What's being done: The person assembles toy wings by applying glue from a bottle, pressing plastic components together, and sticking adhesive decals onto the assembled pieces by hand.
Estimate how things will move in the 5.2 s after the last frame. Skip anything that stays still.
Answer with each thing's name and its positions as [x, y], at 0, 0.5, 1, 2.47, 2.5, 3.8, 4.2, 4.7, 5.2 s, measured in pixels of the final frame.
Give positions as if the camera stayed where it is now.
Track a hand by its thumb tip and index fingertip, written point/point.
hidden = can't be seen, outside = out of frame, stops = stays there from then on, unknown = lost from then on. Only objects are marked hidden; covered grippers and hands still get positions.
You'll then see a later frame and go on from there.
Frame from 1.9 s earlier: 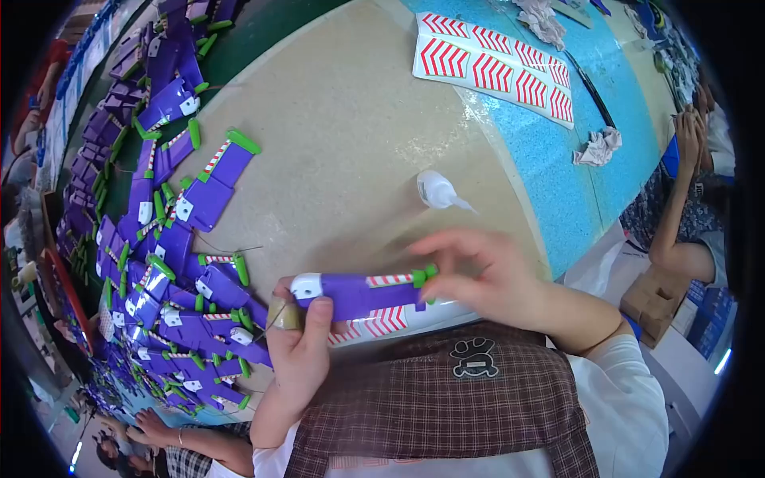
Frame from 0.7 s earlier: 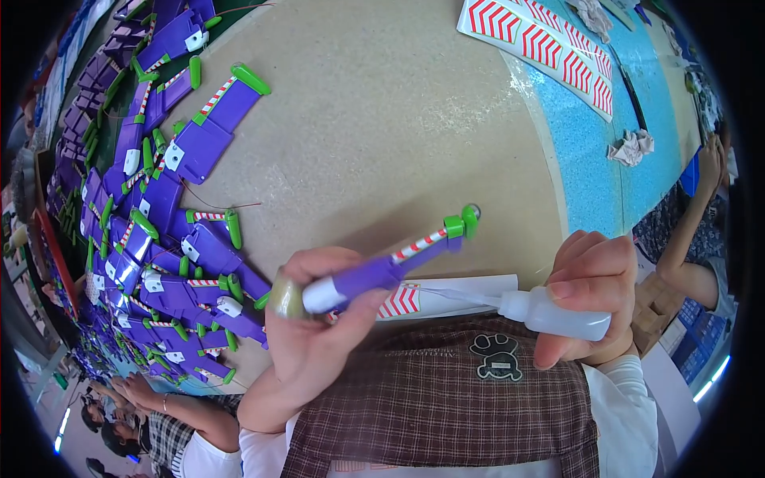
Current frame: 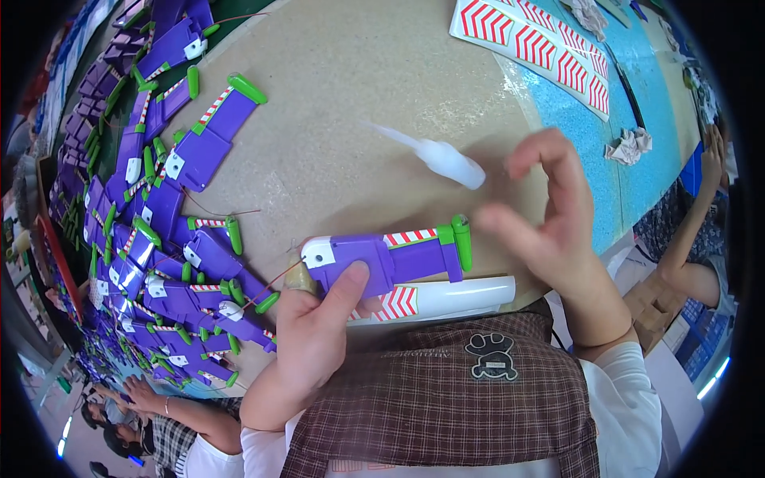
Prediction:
white glue bottle: [447, 163] [447, 163] [447, 163] [447, 163] [447, 163] [447, 163] [447, 163] [501, 235] [545, 291]
purple toy wing: [385, 259] [399, 291] [343, 266] [370, 285] [370, 280] hidden hidden hidden hidden
purple toy wing: hidden hidden hidden hidden hidden [392, 236] [328, 314] [364, 275] [399, 271]
narrow decal backing strip: [436, 300] [404, 303] [381, 305] [441, 301] stops
red chevron decal: [398, 302] [390, 303] [384, 304] [425, 290] [420, 281] hidden hidden hidden hidden
left hand: [358, 266]/[361, 255] [401, 300]/[385, 267] [320, 286]/[299, 258] [373, 298]/[365, 252] [372, 293]/[362, 247] [355, 236]/[337, 182] [285, 326]/[269, 307] [331, 289]/[323, 263] [369, 291]/[359, 260]
right hand: [480, 231]/[505, 167] [430, 328]/[426, 277] [417, 313]/[402, 290] [435, 353]/[443, 315] [432, 342]/[441, 303] [431, 287]/[457, 210] [395, 324]/[392, 284] [487, 276]/[491, 200] [521, 351]/[543, 271]

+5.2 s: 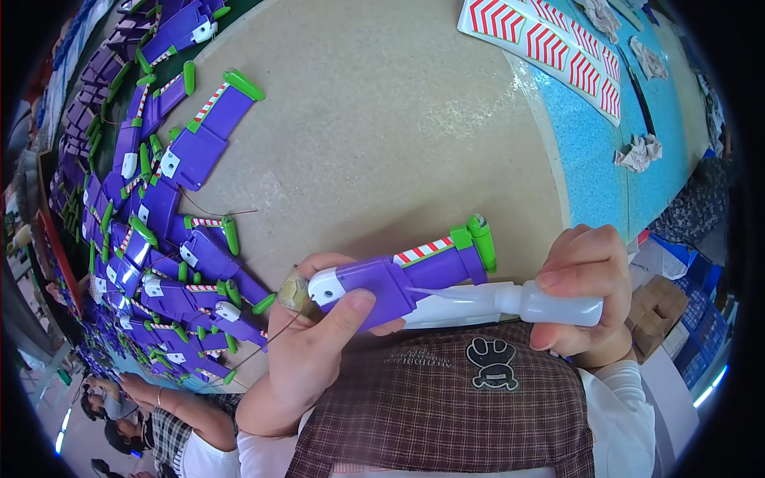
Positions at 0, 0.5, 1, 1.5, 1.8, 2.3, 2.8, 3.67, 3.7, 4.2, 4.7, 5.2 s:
white glue bottle: [547, 304] [547, 307] [478, 159] stops
purple toy wing: [398, 277] [391, 266] [388, 279] [387, 301] [243, 268] [355, 273] [410, 362] [350, 286] [351, 287] [289, 27] outside hidden
narrow decal backing strip: [452, 307] [452, 307] [452, 307] [414, 311] [393, 312] [401, 306] [415, 310] [447, 316] stops
red chevron decal: [342, 328] [342, 328] [342, 328] [342, 328] [342, 328] [377, 332] [422, 335] [399, 298] [393, 307] hidden hidden hidden
left hand: [366, 297]/[357, 264] [363, 319]/[369, 318] [352, 273]/[354, 258] [388, 304]/[372, 274] [224, 298]/[204, 273] [323, 280]/[321, 250] [425, 367]/[419, 320] [363, 303]/[332, 254] [372, 319]/[331, 257] outside/[304, 8] outside [372, 307]/[345, 271]
right hand: [520, 364]/[547, 283] [513, 362]/[541, 285] [486, 244]/[522, 190] [421, 333]/[413, 291] [377, 329]/[360, 298] [430, 315]/[416, 308] [443, 324]/[449, 316] [403, 334]/[415, 309] [400, 335]/[407, 315] [386, 302]/[384, 283] [388, 304]/[385, 289] [397, 326]/[403, 296]

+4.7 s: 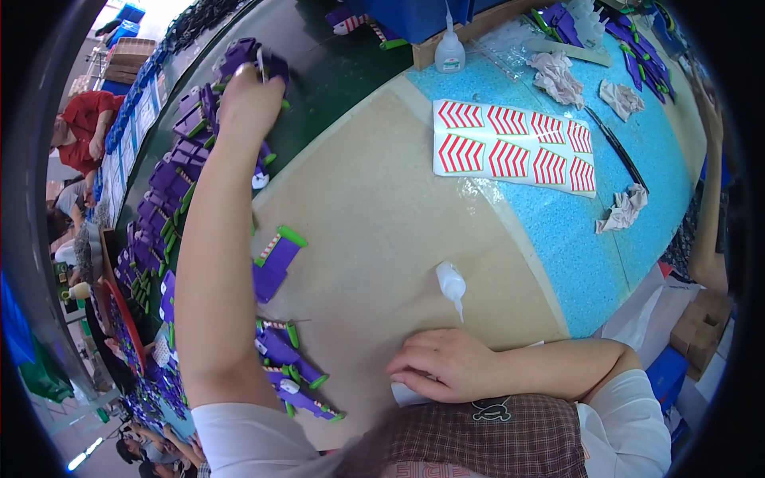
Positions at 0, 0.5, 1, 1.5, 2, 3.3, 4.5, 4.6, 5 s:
white glue bottle: [451, 283] [451, 283] [467, 303] [494, 394] [494, 392] [483, 360] [443, 313] stops
purple toy wing: hidden [400, 375] [394, 342] [408, 367] [412, 362] [398, 352] [422, 380] [365, 365] [412, 385]
narrow decal backing strip: [412, 392] [412, 392] [412, 392] [412, 392] [412, 392] [412, 392] [412, 392] [472, 379] [444, 383]
left hand: [280, 83]/[261, 79] [393, 380]/[373, 357] [372, 353]/[366, 336] [384, 379]/[379, 355] [391, 392]/[394, 392] [371, 357]/[370, 340] [408, 383]/[393, 359] [347, 377]/[327, 351] [373, 391]/[364, 355]
right hand: [403, 378]/[401, 368] [408, 392]/[415, 372] [461, 331]/[459, 282] [481, 431]/[489, 384] [484, 436]/[488, 383] [471, 397]/[482, 345] [470, 404]/[463, 361] [511, 396]/[504, 355] [454, 389]/[445, 372]

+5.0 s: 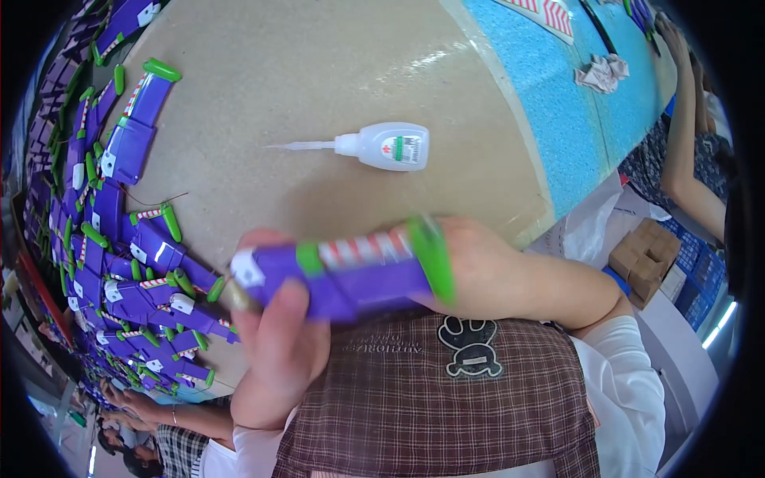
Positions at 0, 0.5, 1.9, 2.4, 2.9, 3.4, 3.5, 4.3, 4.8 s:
white glue bottle: [386, 146] [386, 146] [386, 146] [386, 146] [386, 146] [386, 146] [386, 146] [423, 147] [501, 255]
purple toy wing: [344, 275] [310, 228] [381, 313] [317, 261] [231, 193] hidden hidden hidden hidden
purple toy wing: hidden hidden hidden hidden hidden hidden hidden [317, 263] [328, 249]
narrow decal backing strip: [399, 268] [349, 280] [348, 302] stops
red chevron decal: hidden [398, 284] [387, 275] [372, 249] hidden hidden hidden hidden hidden
left hand: [280, 294]/[259, 236] [280, 249]/[256, 219] [406, 319]/[386, 266] [322, 284]/[307, 224] [190, 158]/[242, 144] unknown
right hand: [407, 281]/[390, 254] [429, 290]/[423, 267] [414, 256]/[404, 223] [411, 321]/[413, 279] [391, 203]/[377, 197] [374, 235]/[368, 223] [382, 241]/[372, 214] [417, 187]/[406, 122] [469, 321]/[485, 229]

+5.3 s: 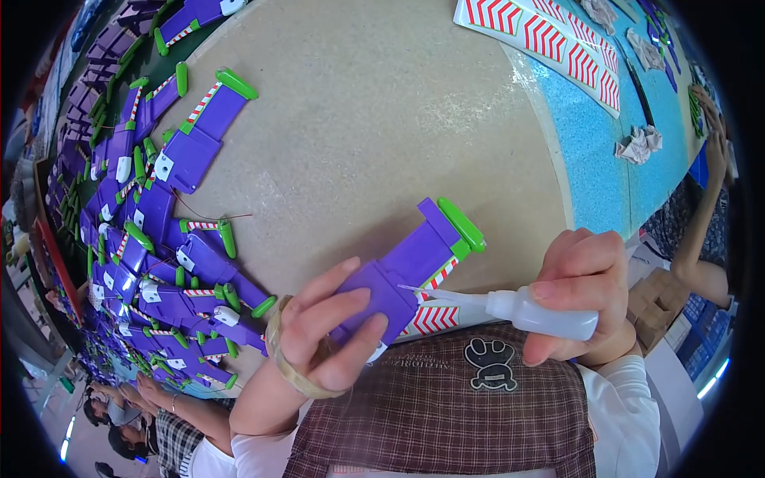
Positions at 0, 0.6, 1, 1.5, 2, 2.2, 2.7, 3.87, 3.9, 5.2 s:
white glue bottle: [544, 313] [468, 137] stops
purple toy wing: [400, 272] [379, 279] [410, 296] [367, 283] [372, 282] [380, 276] [387, 275] [370, 273] [369, 273] [391, 274]
narrow decal backing strip: [442, 315] [442, 315] [442, 315] [408, 324] [435, 325] [435, 325] [435, 325] [435, 325] [435, 325] [423, 317]
crumpled tissue: [639, 143] [639, 143] [639, 143] [639, 143] [639, 143] [616, 171] [480, 231] [411, 285] [422, 280] [596, 169]
left hand: [374, 321]/[380, 320] [334, 279]/[339, 255] [387, 293]/[384, 265] [345, 292]/[321, 264] [348, 290]/[328, 263] [357, 284]/[336, 256] [361, 285]/[339, 257] [372, 281]/[349, 255] [371, 280]/[348, 255] [369, 288]/[351, 259]
right hand: [514, 370]/[538, 300] [493, 245]/[531, 184] [438, 327]/[428, 275] [439, 328]/[438, 299] [605, 185]/[613, 172] [607, 198]/[603, 187] [494, 258]/[506, 219] [411, 295]/[414, 284] [431, 285]/[436, 273] [477, 328]/[467, 316]

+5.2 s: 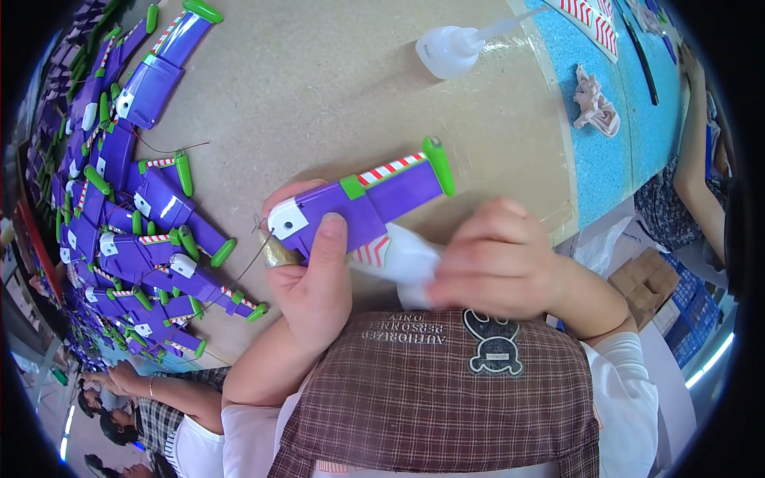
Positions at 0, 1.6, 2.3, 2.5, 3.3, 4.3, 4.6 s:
white glue bottle: [449, 51] [449, 51] [449, 51] [449, 51] [449, 51] [611, 214] [602, 216]
purple toy wing: [361, 204] [340, 272] outside hidden hidden hidden hidden
purple toy wing: hidden hidden hidden hidden [369, 223] [375, 170] [383, 174]
left hand: [335, 220]/[314, 188] [315, 276]/[289, 181] unknown
right hand: [468, 275]/[455, 257] [392, 233]/[387, 208] [360, 189]/[360, 181] [361, 197]/[363, 190] [391, 260]/[384, 226] [547, 281]/[602, 168] [541, 300]/[591, 174]

